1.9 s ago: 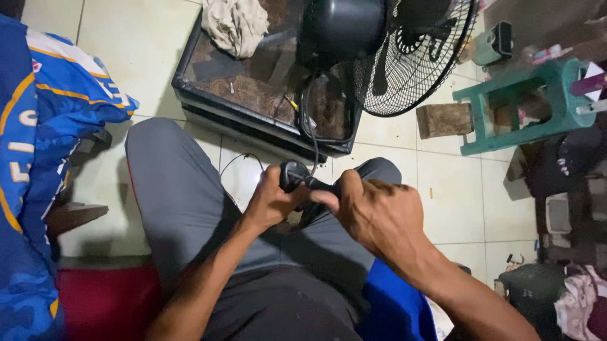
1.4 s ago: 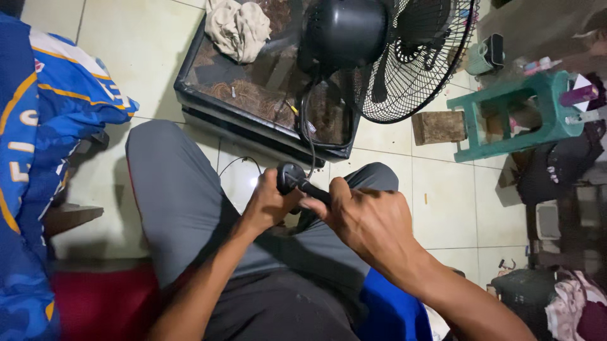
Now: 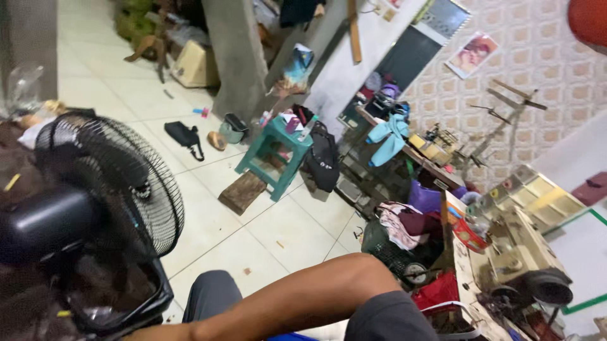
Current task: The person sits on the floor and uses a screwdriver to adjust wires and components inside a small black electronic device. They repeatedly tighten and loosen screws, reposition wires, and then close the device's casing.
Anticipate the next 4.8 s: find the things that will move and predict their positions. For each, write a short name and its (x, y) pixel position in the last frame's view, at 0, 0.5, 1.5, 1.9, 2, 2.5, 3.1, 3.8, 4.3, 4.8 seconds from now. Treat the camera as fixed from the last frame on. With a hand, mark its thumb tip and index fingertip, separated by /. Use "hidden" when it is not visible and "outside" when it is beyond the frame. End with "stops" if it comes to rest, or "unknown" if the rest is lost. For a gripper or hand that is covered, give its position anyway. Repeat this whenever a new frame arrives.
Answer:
black-handled screwdriver: hidden hidden outside outside outside outside outside (104, 338) outside outside
left hand: (161, 321)/(148, 323) (144, 324)/(134, 332) outside outside outside outside outside outside outside outside
right hand: outside outside/(165, 333) outside outside outside outside outside (110, 340)/(113, 327) outside outside

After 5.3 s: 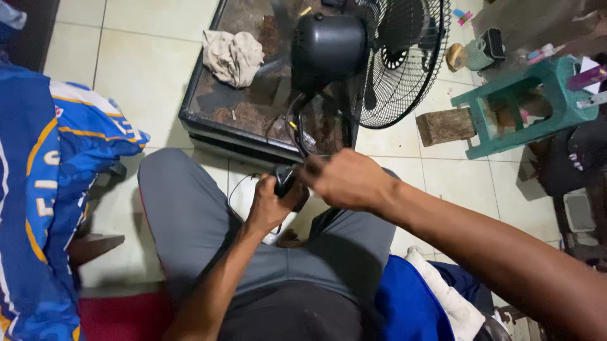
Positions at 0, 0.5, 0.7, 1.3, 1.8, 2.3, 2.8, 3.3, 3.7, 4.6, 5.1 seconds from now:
black fan switch box: (286, 184) (285, 179) (284, 172) (278, 170) (278, 178) (264, 177) (263, 179) (264, 179) (263, 180) (269, 182) (273, 184)
black-handled screwdriver: (309, 170) (308, 166) (311, 151) (305, 156) (307, 162) (303, 207) (301, 208) (299, 206) (296, 208) (306, 211) (315, 216)
left hand: (302, 188)/(292, 186) (299, 180)/(288, 182) (298, 180)/(284, 177) (291, 175)/(274, 171) (286, 178)/(275, 174) (267, 166)/(259, 162) (269, 169)/(253, 165) (271, 172)/(258, 167) (269, 171)/(255, 166) (274, 171)/(260, 166) (279, 175)/(269, 166)
right hand: (317, 182)/(300, 173) (323, 177)/(301, 160) (303, 159)/(305, 156) (296, 160)/(298, 159) (292, 170)/(294, 166) (303, 218)/(303, 206) (297, 220)/(303, 211) (300, 223)/(296, 209) (291, 219)/(306, 206) (303, 227)/(305, 200) (319, 228)/(330, 213)

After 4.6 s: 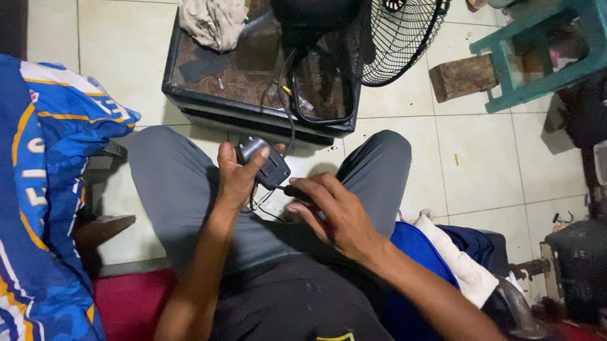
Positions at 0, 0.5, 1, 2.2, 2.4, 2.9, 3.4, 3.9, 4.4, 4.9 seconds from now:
black fan switch box: (263, 162) (267, 164) (271, 165) (283, 164) (282, 166) (287, 167) (281, 167) (276, 169) (273, 169) (270, 166)
black-handled screwdriver: (297, 193) (309, 198) (305, 201) (321, 188) (325, 187) (325, 189) (321, 183) (322, 181) (319, 175) (313, 178)
left hand: (267, 150)/(253, 145) (272, 154)/(262, 145) (275, 155)/(262, 151) (282, 152)/(266, 150) (283, 151)/(266, 151) (287, 154)/(273, 153) (281, 155)/(265, 156) (276, 155)/(260, 157) (272, 156)/(256, 158) (270, 154)/(252, 156)
right hand: (294, 210)/(294, 182) (314, 210)/(324, 195) (300, 215)/(311, 195) (306, 193)/(325, 177) (306, 191)/(333, 170) (308, 195)/(316, 172) (309, 191)/(317, 172) (307, 183)/(331, 164) (301, 180)/(326, 159) (300, 182)/(310, 167)

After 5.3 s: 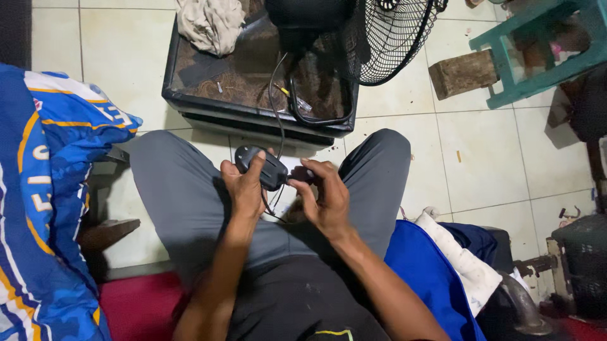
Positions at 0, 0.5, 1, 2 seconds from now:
black-handled screwdriver: (302, 175) (299, 176) (325, 171) (307, 173)
right hand: (292, 182)/(304, 160) (293, 185)/(297, 161) (324, 172)/(334, 149) (303, 183)/(303, 153)

